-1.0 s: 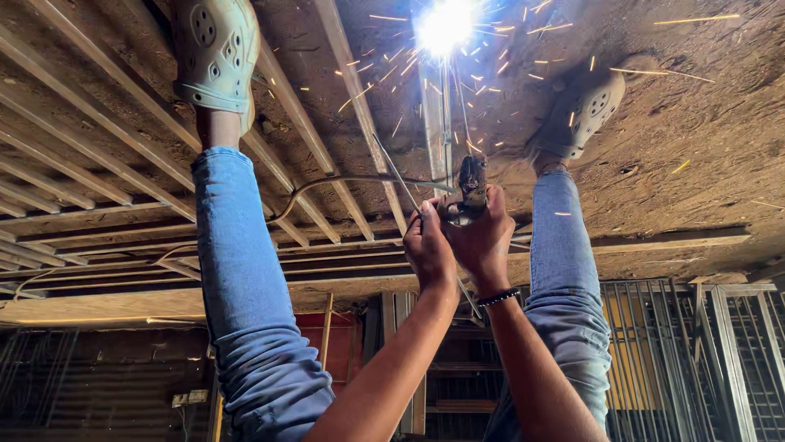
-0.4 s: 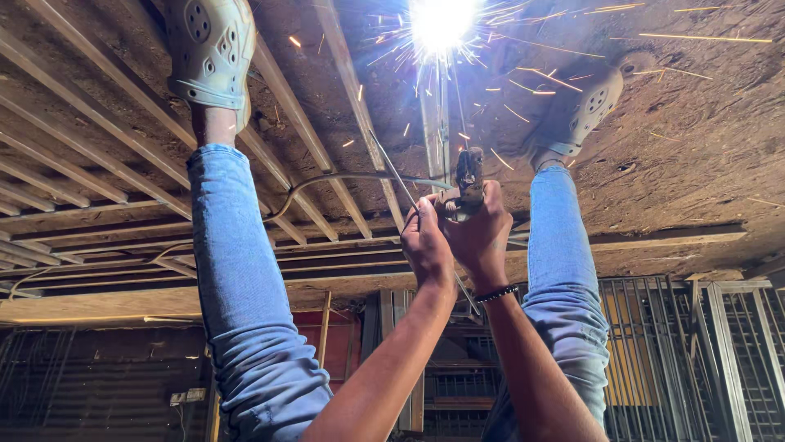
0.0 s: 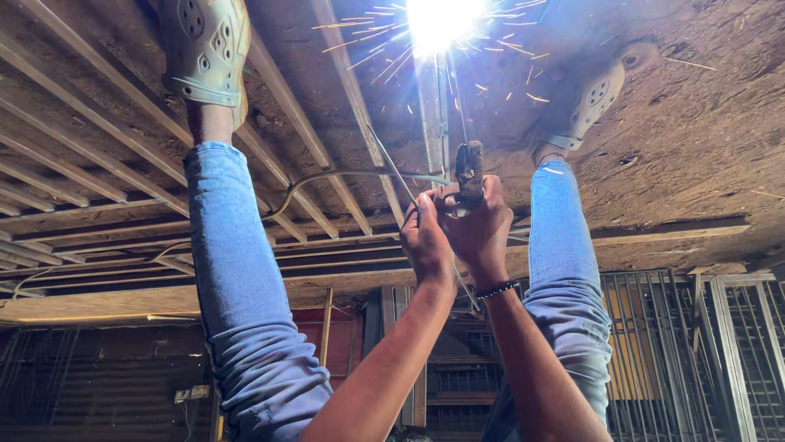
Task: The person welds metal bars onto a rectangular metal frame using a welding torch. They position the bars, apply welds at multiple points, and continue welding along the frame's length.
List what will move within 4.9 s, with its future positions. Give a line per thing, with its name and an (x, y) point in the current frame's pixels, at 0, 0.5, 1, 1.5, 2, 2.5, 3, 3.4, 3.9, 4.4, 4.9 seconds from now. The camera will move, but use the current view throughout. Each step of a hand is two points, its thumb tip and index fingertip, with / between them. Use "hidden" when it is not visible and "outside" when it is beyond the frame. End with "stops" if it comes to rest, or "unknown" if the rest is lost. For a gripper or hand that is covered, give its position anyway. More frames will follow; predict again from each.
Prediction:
welding electrode holder: (467, 178) (466, 175) (466, 173) (467, 173) (467, 171) (467, 168) (468, 168) (467, 168) stops
left hand: (420, 197)/(442, 193) (418, 196)/(442, 192) (418, 195)/(439, 188) (418, 196)/(441, 189) (418, 192)/(441, 186) (418, 191)/(440, 185) (420, 192)/(441, 185) (420, 189)/(443, 185) (418, 189)/(441, 183) (416, 183)/(443, 179) (416, 181)/(441, 175)

